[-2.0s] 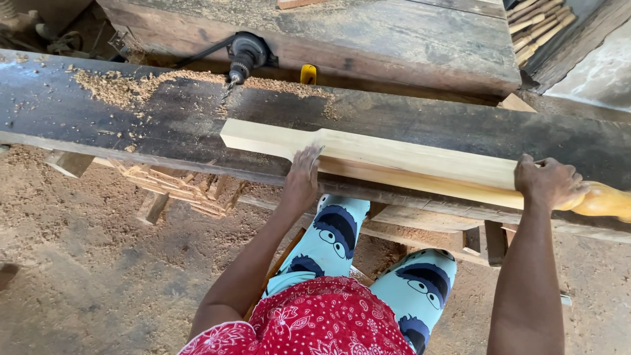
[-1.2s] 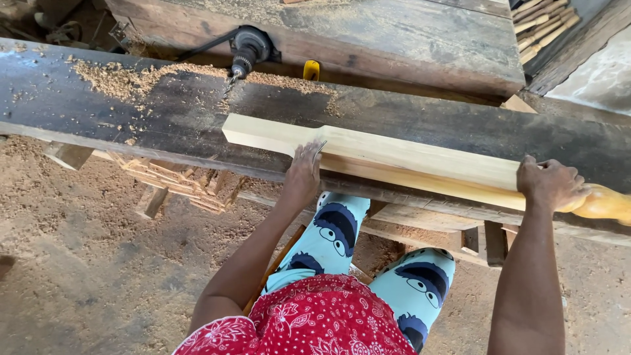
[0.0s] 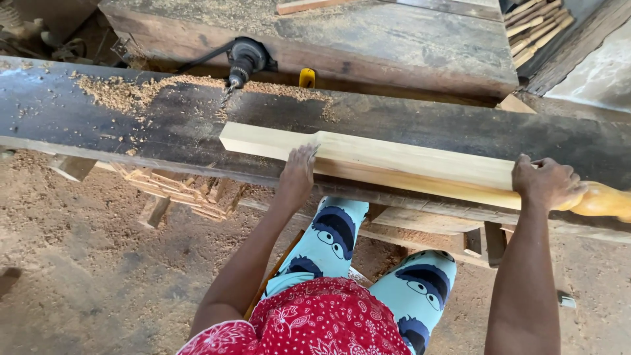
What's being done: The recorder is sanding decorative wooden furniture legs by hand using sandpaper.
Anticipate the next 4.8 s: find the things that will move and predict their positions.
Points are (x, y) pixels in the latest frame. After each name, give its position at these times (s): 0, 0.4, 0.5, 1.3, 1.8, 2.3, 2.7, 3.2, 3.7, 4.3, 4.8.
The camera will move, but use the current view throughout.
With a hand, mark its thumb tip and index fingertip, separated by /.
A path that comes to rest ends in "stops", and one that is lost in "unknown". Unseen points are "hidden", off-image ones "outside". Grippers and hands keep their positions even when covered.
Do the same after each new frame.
folded piece of sandpaper: (311, 150) (317, 126) (317, 124) (312, 137) (320, 124) (313, 151) (320, 145) (326, 130) (319, 148) (320, 154) (317, 159)
left hand: (314, 156)/(311, 142) (318, 131)/(315, 122) (318, 129)/(314, 121) (312, 144)/(311, 132) (320, 130)/(318, 123) (315, 160)/(314, 144) (321, 152)/(320, 136) (325, 141)/(323, 126) (320, 154)/(318, 138) (318, 161)/(318, 146) (310, 171)/(314, 153)

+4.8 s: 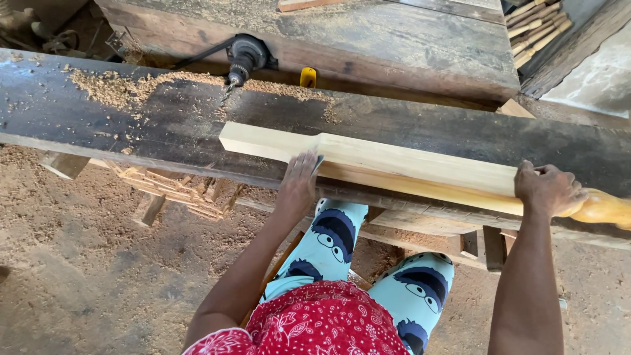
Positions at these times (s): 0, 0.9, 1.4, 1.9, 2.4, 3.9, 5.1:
folded piece of sandpaper: (315, 161) (313, 141) (291, 124) (292, 124) (295, 127) (319, 158) (303, 157)
left hand: (309, 173)/(313, 155) (308, 138)/(310, 128) (286, 120)/(293, 120) (288, 124)/(292, 121) (294, 129)/(296, 122) (319, 172)/(318, 152) (306, 164)/(305, 149)
right hand: (525, 166)/(536, 175) (529, 168)/(539, 175) (377, 175)/(380, 152) (326, 179)/(319, 157) (322, 167)/(319, 154) (356, 150)/(365, 136) (356, 148)/(364, 134)

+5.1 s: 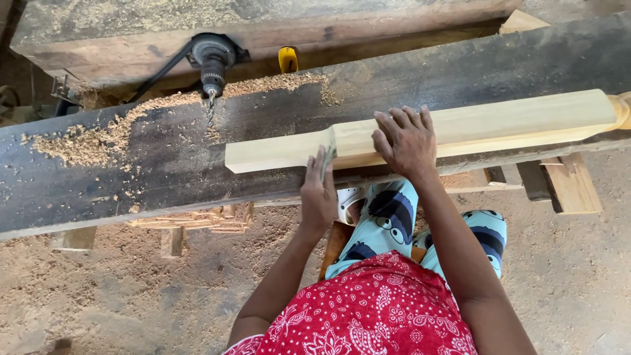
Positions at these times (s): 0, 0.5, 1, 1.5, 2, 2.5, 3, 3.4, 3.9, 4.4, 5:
folded piece of sandpaper: (325, 160) (334, 132) (311, 141) (307, 140) (325, 140) (332, 136) (333, 141) (322, 154) (321, 162) (328, 157) (323, 159)
left hand: (331, 167)/(323, 150) (338, 140)/(330, 126) (318, 148)/(309, 135) (314, 150)/(306, 130) (320, 139)/(317, 125) (335, 145)/(328, 132) (338, 149)/(329, 136) (325, 163)/(318, 148) (322, 170)/(317, 153) (338, 165)/(328, 151) (329, 167)/(323, 154)

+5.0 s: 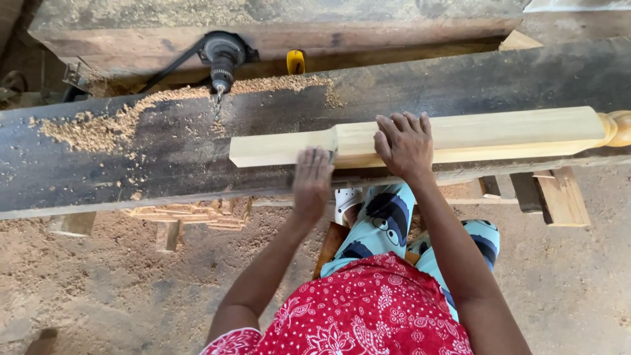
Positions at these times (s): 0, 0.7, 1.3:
folded piece of sandpaper: (325, 158) (337, 151) (333, 157)
left hand: (331, 165)/(326, 152) (348, 159)/(340, 144) (342, 164)/(333, 152)

